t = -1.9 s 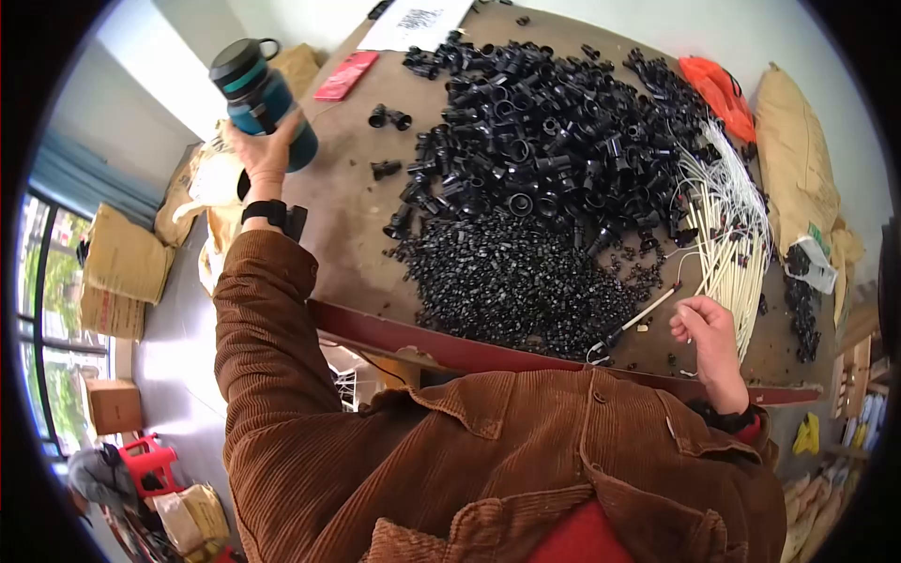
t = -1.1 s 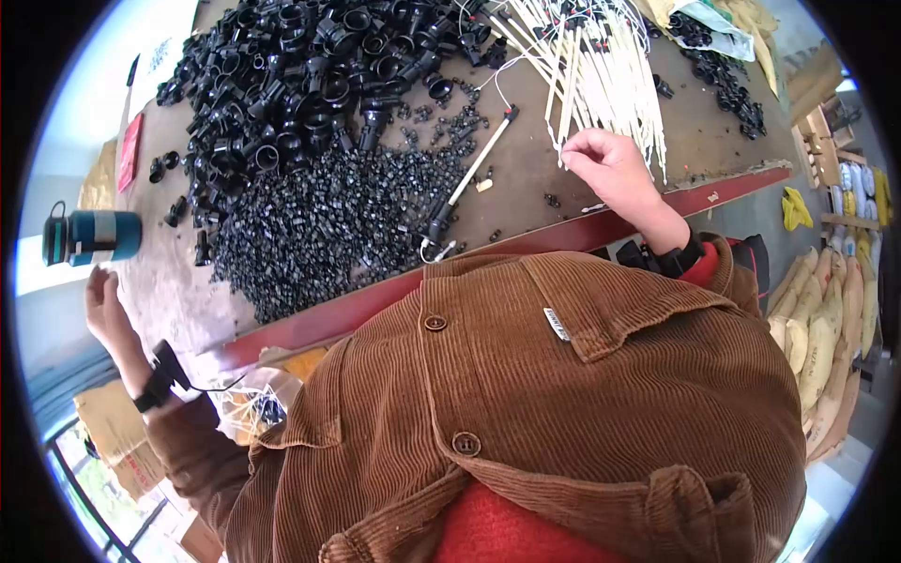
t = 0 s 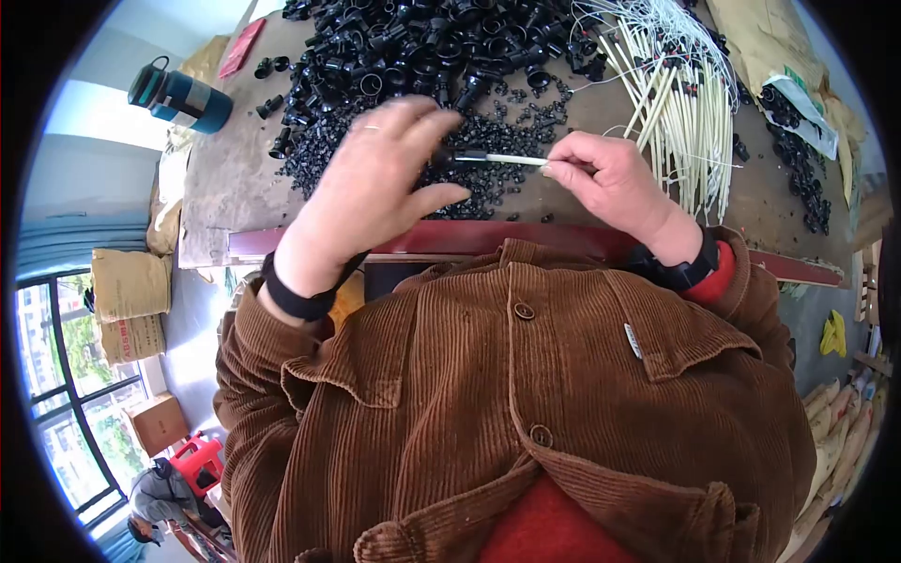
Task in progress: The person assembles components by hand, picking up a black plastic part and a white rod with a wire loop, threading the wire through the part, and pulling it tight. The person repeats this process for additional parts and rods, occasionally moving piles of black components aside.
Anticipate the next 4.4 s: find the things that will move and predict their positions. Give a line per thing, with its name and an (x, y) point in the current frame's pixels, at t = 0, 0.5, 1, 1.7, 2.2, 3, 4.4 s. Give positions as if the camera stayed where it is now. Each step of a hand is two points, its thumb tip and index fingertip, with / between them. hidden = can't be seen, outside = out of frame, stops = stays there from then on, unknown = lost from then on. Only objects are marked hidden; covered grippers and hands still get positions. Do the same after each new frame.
white rod with cord: (507, 159) (433, 132) (458, 163) hidden hidden hidden hidden
black plastic socket: (465, 158) (449, 122) (469, 164) (473, 189) (479, 205) (466, 211) (539, 208)
left hand: (445, 182)/(446, 116) (443, 142)/(438, 133) (473, 171)/(482, 152) (477, 173)/(488, 186) (491, 220)/(498, 204) (473, 229)/(482, 213) (516, 201)/(514, 194)
right hand: (551, 170)/(553, 166) (540, 152)/(535, 172) (521, 123)/(504, 134) (516, 198)/(521, 190) (532, 192)/(528, 187) (511, 211)/(497, 201) (530, 219)/(523, 199)

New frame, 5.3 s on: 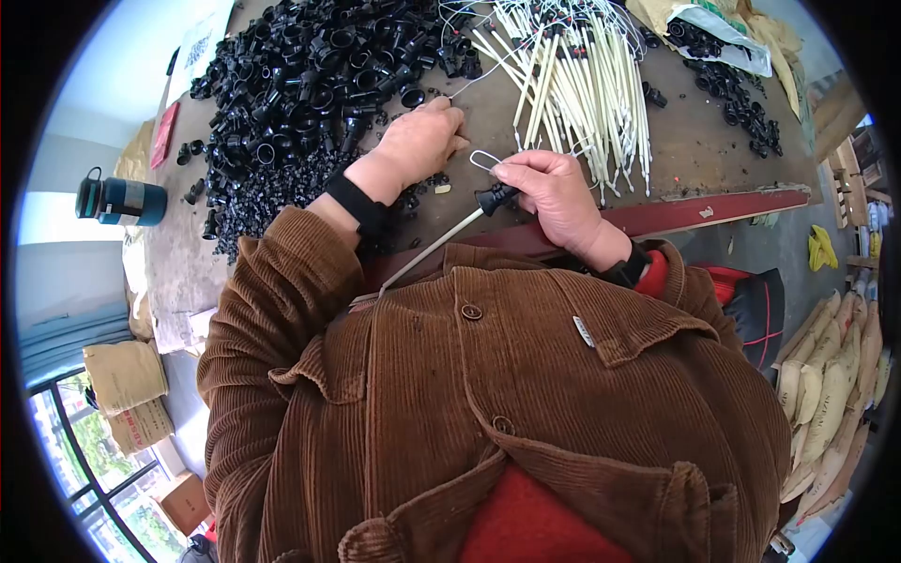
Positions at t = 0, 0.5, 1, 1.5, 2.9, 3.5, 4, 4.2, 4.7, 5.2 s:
white rod with cord: (443, 238) (435, 254) (410, 264) (410, 266) hidden hidden hidden hidden hidden hidden
black plastic socket: (497, 196) (486, 213) (451, 220) (457, 214) (440, 187) hidden hidden hidden hidden hidden
white rod with cord: hidden hidden hidden hidden hidden hidden (612, 114) (590, 120) (505, 108) (465, 156)
black plastic socket: hidden hidden hidden hidden hidden hidden hidden hidden (368, 158) (416, 195)
left hand: (460, 144)/(452, 133) (437, 162)/(438, 151) (440, 176)/(443, 159) (438, 183)/(430, 188) (443, 198)/(453, 189) (217, 314)/(212, 302) (352, 119)/(365, 113) (349, 120)/(355, 113) (371, 182)/(366, 156) (418, 210)/(416, 186)
right hand: (500, 169)/(495, 174) (487, 184)/(485, 184) (449, 195)/(443, 189) (462, 186)/(460, 182) (498, 82)/(489, 100) (564, 105)/(581, 110) (606, 76)/(606, 86) (593, 66)/(593, 78) (554, 62)/(542, 60) (440, 170)/(448, 180)

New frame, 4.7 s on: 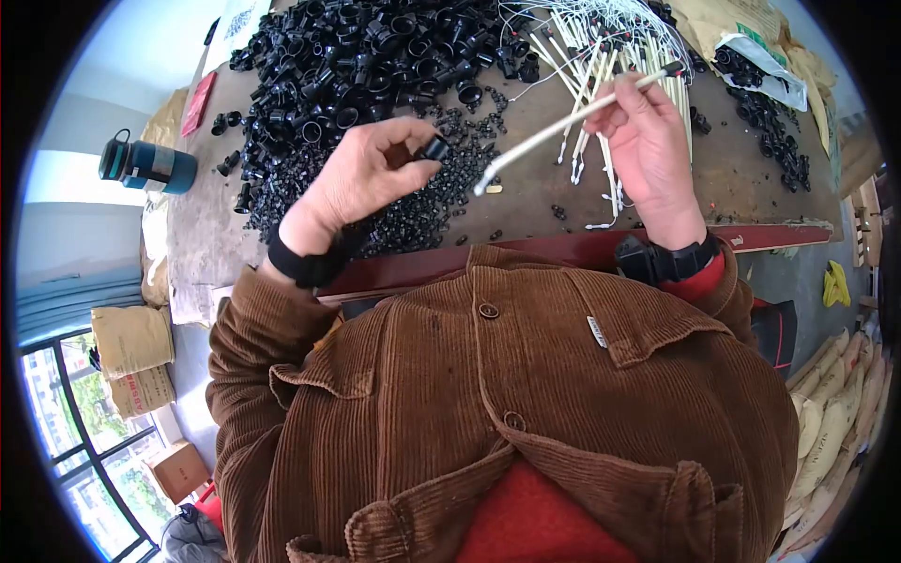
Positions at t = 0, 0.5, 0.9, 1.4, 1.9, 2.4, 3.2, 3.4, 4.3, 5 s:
white rod with cord: (574, 120) (533, 162) (524, 181) (423, 136) hidden hidden hidden hidden hidden (458, 271)
black plastic socket: (429, 149) (478, 194) (493, 185) (440, 129) (473, 181) (482, 213) (457, 228) (456, 224) (495, 228) (515, 235)
left hand: (430, 174)/(426, 147) (479, 209)/(479, 184) (486, 203)/(498, 171) (429, 145)/(426, 121) (458, 196)/(467, 196) (483, 214)/(486, 215) (475, 247)/(478, 225) (475, 247)/(475, 221) (474, 236)/(476, 222) (493, 213)/(482, 233)
right hand: (626, 83)/(615, 79) (508, 173)/(513, 183) (537, 118)/(505, 124) (542, 157)/(529, 175) (494, 165)/(490, 161) (507, 212)/(513, 207) (498, 223)/(497, 217) (493, 224)/(486, 208) (497, 239)/(477, 199) (527, 215)/(520, 217)

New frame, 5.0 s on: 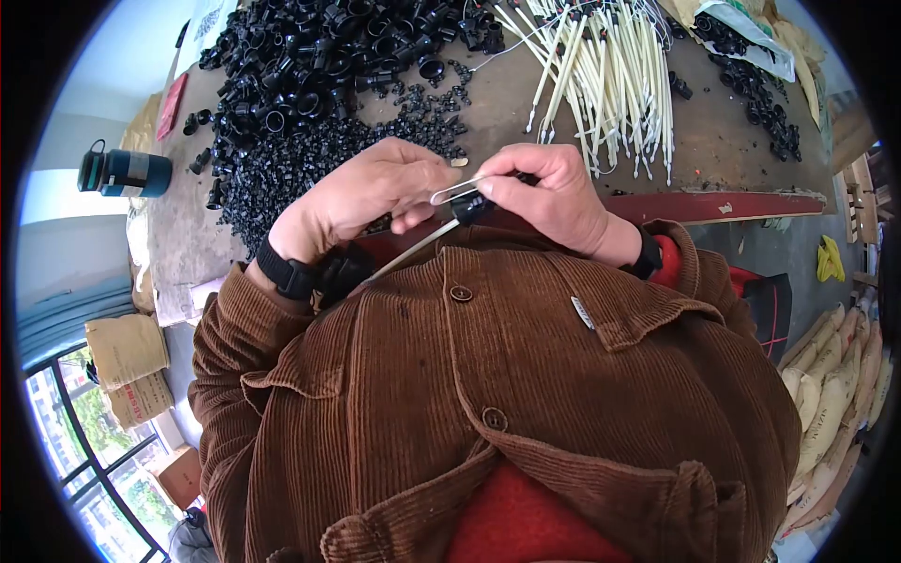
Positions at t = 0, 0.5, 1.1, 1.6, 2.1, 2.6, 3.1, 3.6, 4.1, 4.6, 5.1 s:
white rod with cord: (415, 248) (432, 223) (415, 245) (408, 263) (435, 221) (411, 246) (420, 238) (395, 221) (368, 204) hidden hidden
black plastic socket: (474, 205) (498, 176) (472, 199) (455, 227) (466, 195) (457, 213) (488, 179) (491, 164) (388, 157) (194, 335) hidden
pile of small black plastic caps: (303, 166) (303, 166) (303, 166) (303, 166) (303, 166) (303, 166) (303, 166) (303, 166) (303, 166) (303, 166) (309, 133)
left hand: (449, 183)/(439, 205) (460, 129)/(458, 121) (435, 171)/(463, 135) (424, 191)/(464, 147) (452, 180)/(442, 174) (455, 184)/(432, 204) (490, 173)/(466, 201) (494, 183)/(490, 180) (380, 149)/(410, 164) (188, 335)/(172, 320) (506, 127)/(483, 63)
right hand: (486, 183)/(479, 186) (502, 149)/(501, 156) (470, 166)/(466, 172) (448, 198)/(446, 195) (466, 169)/(462, 163) (472, 191)/(464, 180) (500, 62)/(489, 64) (499, 57)/(483, 76) (511, 88)/(500, 103) (505, 169)/(513, 178) (549, 60)/(580, 74)

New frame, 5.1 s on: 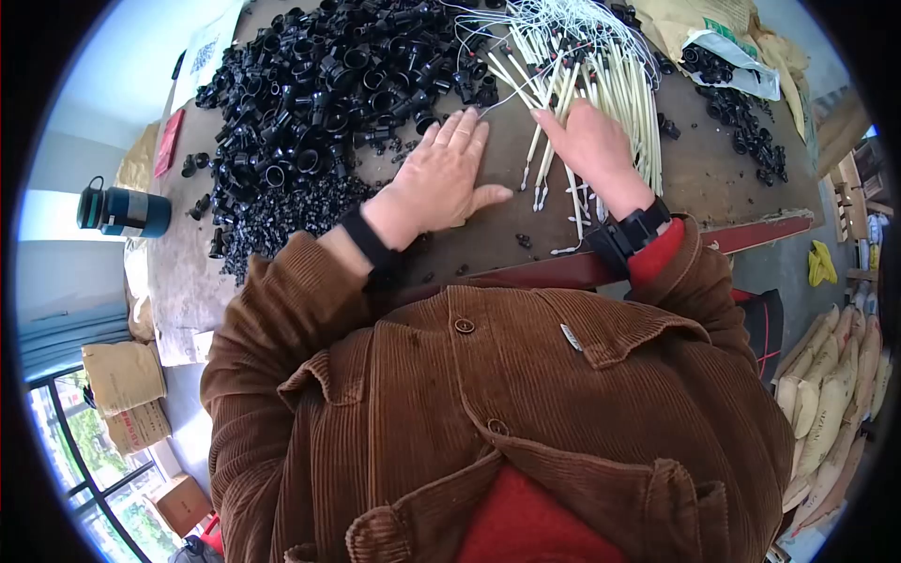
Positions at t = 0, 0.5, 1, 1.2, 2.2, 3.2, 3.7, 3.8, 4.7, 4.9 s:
white rod with cord: hidden (584, 149) (531, 190) (535, 182) (521, 179) (360, 207) hidden hidden hidden hidden
black plastic socket: hidden hidden hidden (427, 143) (458, 213) (394, 154) (432, 231) (443, 232) (435, 254) (437, 254)
pile of small black plastic caps: (317, 211) (331, 253) (303, 242) stops
left hand: (502, 190)/(479, 122) (392, 220)/(380, 170) (425, 133)/(417, 126) (425, 147)/(418, 133) (463, 232)/(468, 203) (396, 177)/(399, 153) (435, 221)/(442, 226) (445, 219)/(450, 228) (439, 271)/(449, 248) (438, 270)/(448, 248)
right hand: (543, 116)/(572, 127) (578, 101)/(578, 115) (527, 190)/(528, 196) (533, 181)/(528, 182) (487, 190)/(482, 196) (510, 177)/(492, 192) (461, 221)/(458, 219) (461, 237)/(464, 232) (478, 243)/(482, 243) (469, 249)/(473, 242)

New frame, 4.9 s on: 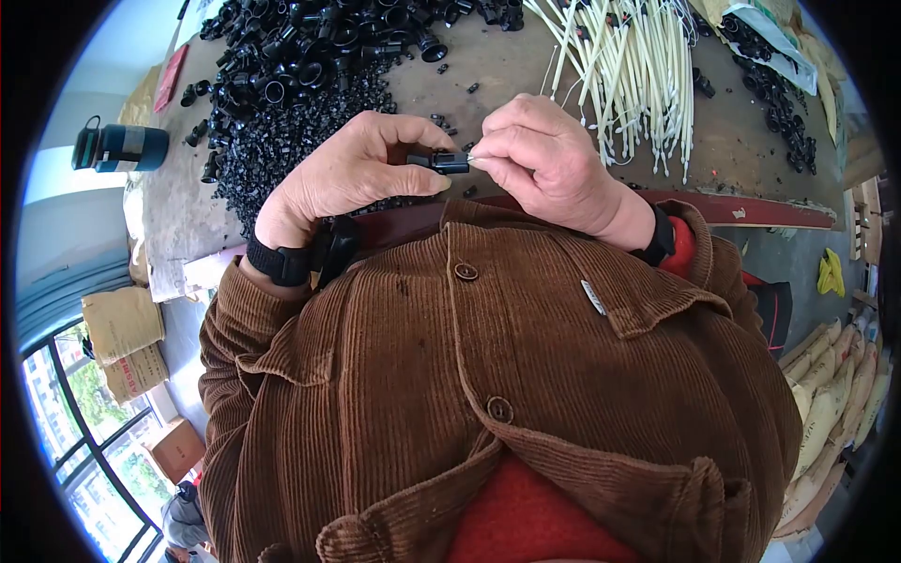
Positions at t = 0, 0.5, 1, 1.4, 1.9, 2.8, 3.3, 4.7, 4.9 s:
white rod with cord: hidden hidden hidden (411, 196) (420, 193) (438, 189) (431, 204) (436, 199) hidden
black plastic socket: (442, 163) (459, 151) (481, 169) (483, 181) (478, 182) (511, 155) (511, 159) (498, 142) (476, 133)
left hand: (442, 180)/(455, 158) (458, 167)/(470, 127) (456, 177)/(457, 164) (417, 158)/(427, 154) (456, 181)/(466, 165) (473, 113)/(462, 118) (453, 117)/(450, 104) (467, 133)/(451, 151) (471, 133)/(452, 148)
right hand: (480, 160)/(484, 149) (473, 175)/(456, 89) (477, 185)/(455, 109) (493, 187)/(480, 120) (481, 192)/(468, 110) (513, 134)/(510, 144) (513, 131)/(515, 144) (537, 115)/(525, 112) (553, 87)/(549, 94)

